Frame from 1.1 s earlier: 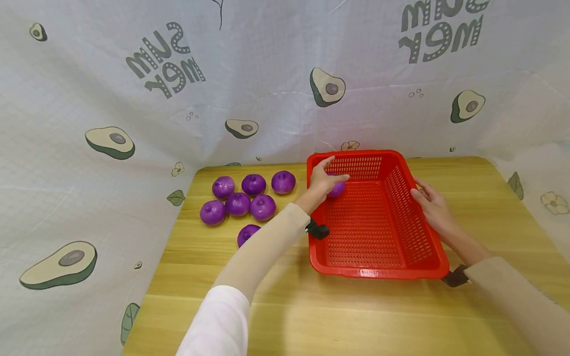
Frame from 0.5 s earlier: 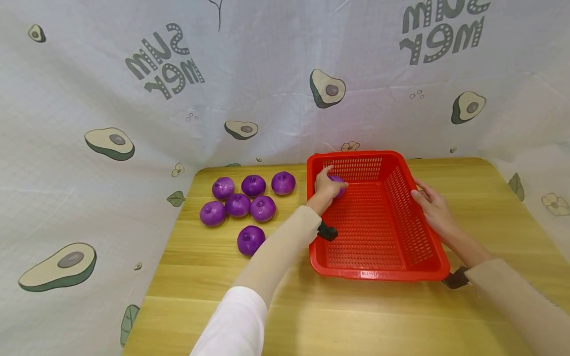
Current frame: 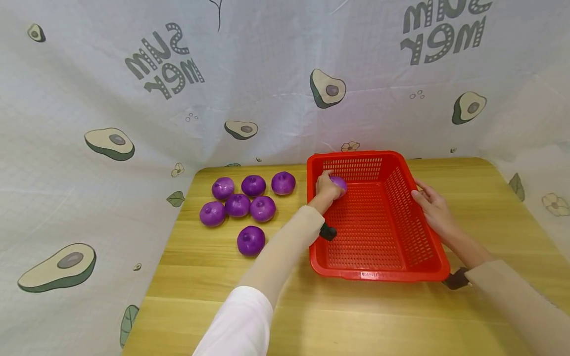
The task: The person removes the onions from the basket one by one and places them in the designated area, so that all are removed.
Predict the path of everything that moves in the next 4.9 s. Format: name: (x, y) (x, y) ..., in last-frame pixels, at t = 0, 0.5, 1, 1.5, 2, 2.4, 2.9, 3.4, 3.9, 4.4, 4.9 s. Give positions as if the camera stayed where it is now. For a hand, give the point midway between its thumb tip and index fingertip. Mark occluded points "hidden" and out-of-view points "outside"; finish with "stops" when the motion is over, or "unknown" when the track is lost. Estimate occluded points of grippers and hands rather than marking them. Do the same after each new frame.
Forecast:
light purple onion: (337, 188) (338, 187) (342, 190) (348, 184) (349, 178) (339, 175) (325, 178) (306, 191) (274, 199) (252, 209) (229, 220)
left hand: (350, 181) (353, 183) (356, 184) (363, 178) (367, 171) (355, 169) (341, 173) (320, 186) (289, 195) (264, 204) (240, 216)

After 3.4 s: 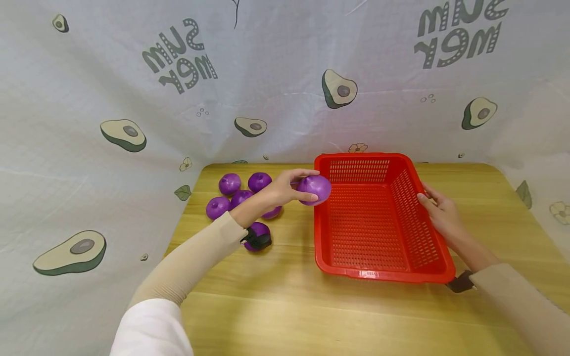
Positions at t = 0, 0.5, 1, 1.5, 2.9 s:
light purple onion: (314, 190) (282, 197) (260, 206) (236, 215) (229, 235)
left hand: (329, 185) (297, 193) (272, 201) (248, 212) (240, 232)

